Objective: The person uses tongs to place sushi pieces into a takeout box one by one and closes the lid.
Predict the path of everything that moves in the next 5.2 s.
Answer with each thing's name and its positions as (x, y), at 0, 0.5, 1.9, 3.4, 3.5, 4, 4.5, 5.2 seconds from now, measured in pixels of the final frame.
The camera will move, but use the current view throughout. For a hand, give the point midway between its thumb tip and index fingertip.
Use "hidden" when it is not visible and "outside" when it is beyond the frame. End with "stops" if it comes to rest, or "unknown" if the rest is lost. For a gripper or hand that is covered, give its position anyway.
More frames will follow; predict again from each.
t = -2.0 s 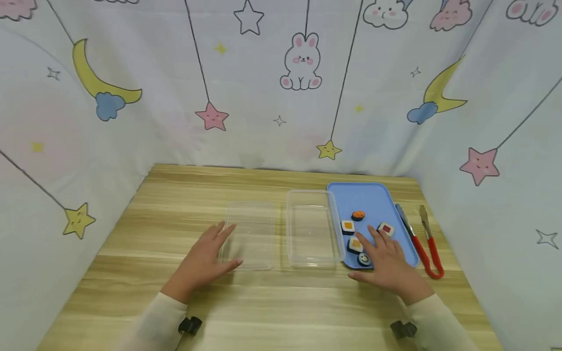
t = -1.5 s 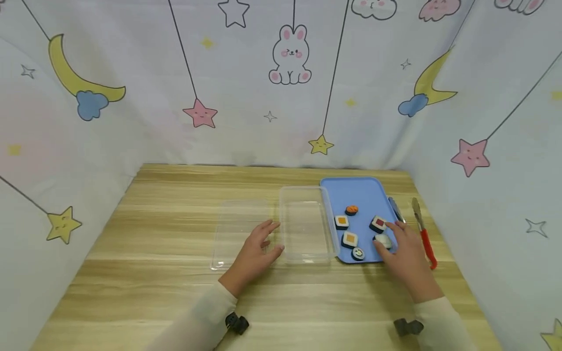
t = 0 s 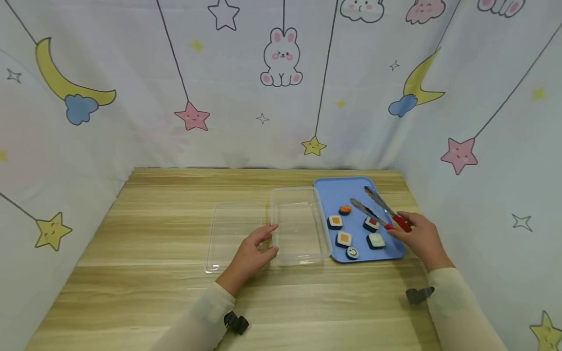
red-handled metal tongs: (390, 217) (379, 221) (352, 200) (356, 204) (365, 211) (366, 228) (366, 227) (360, 204)
orange roe-topped sushi: (345, 210) (345, 210) (315, 189) (281, 209) stops
square sushi with yellow center: (335, 222) (335, 222) (335, 222) (335, 222) (335, 222) (335, 222) (334, 222) (324, 195)
right hand: (386, 221) (378, 225) (354, 205) (354, 208) (362, 214) (369, 232) (369, 231) (362, 207)

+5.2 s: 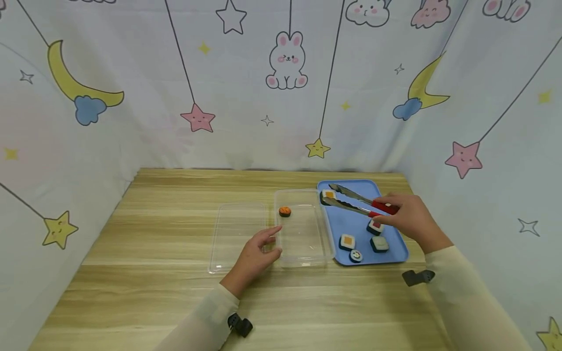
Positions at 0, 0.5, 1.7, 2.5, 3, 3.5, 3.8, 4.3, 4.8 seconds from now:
red-handled metal tongs: (364, 206) (324, 215) (344, 203) (413, 234) (411, 227) (377, 201) (335, 220) (321, 232) (354, 215)
square sushi with yellow center: (328, 197) (290, 219) (289, 224) stops
square sushi with red center: (375, 227) (375, 227) (375, 227) (375, 227) (373, 217) (337, 194) (299, 222) (287, 238) (288, 239)
right hand: (366, 210) (323, 217) (344, 206) (412, 237) (412, 231) (379, 206) (338, 221) (320, 232) (353, 218)

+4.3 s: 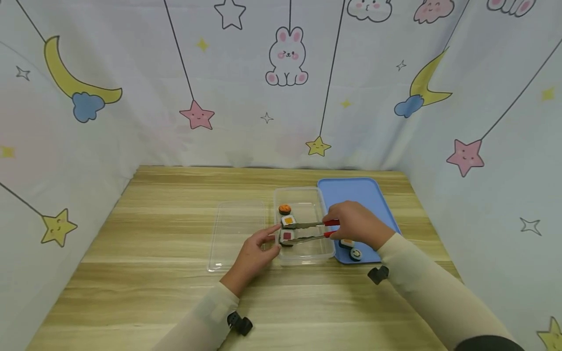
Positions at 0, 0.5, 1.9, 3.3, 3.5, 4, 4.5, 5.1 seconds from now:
red-handled metal tongs: (321, 230) (354, 214) (404, 230) (342, 203) (369, 212) (389, 242) (384, 244) (388, 225)
square sushi with pale top: (379, 243) (379, 243) (367, 216) (298, 209) stops
square sushi with yellow center: (346, 244) (346, 244) (346, 244) (346, 244) (346, 244) (346, 244) (348, 238) (351, 216)
right hand: (320, 230) (353, 217) (402, 235) (342, 206) (368, 215) (388, 245) (384, 246) (387, 229)

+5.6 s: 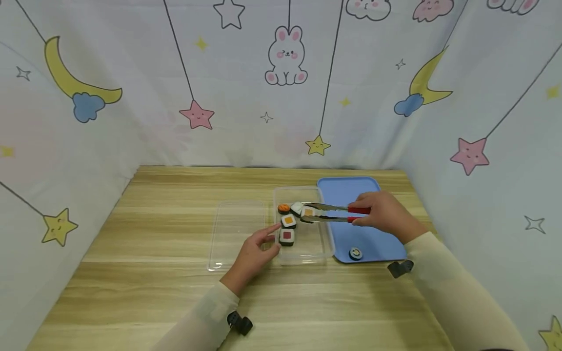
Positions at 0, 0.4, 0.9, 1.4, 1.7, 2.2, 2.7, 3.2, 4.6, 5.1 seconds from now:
red-handled metal tongs: (343, 214) (333, 216) (352, 211) (399, 253) (397, 258) (395, 255) (365, 224) (333, 231) (414, 231) (415, 231)
square sushi with yellow center: (307, 214) (303, 225) stops
small round smiley sushi: (356, 253) (356, 253) (356, 253) (356, 253) (356, 253) (354, 248) (324, 222) (303, 246) stops
left hand: (276, 234) (276, 234) (276, 234) (276, 234) (276, 233) (276, 234) (276, 234) (276, 234) (274, 233) (240, 220)
right hand: (344, 216) (332, 217) (351, 214) (396, 255) (396, 262) (395, 258) (366, 228) (335, 233) (406, 234) (325, 216)

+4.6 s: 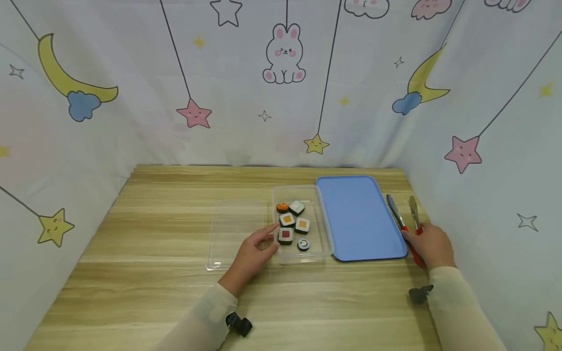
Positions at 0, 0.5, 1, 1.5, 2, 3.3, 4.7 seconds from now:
clear plastic lid: (237, 234) (237, 234) (241, 234) (241, 233) (238, 232) (280, 182) (293, 175)
left hand: (273, 232) (238, 219) (222, 223) (224, 224) (219, 221) (253, 182) (259, 183)
right hand: (404, 231) (323, 214) (240, 228) (247, 224) (242, 225) (299, 185) (321, 179)

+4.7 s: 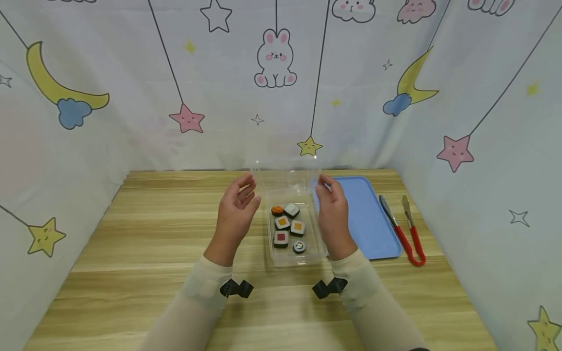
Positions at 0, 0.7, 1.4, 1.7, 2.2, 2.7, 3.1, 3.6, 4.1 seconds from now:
clear plastic lid: (286, 177) (291, 187) (294, 202) (295, 211) (296, 219) (295, 221) stops
left hand: (252, 186) (250, 189) (256, 205) (260, 215) (265, 225) (268, 232) (271, 233) (275, 213) (288, 215)
right hand: (314, 180) (319, 186) (318, 200) (317, 207) (316, 217) (314, 224) (313, 224) (311, 210) (293, 212)

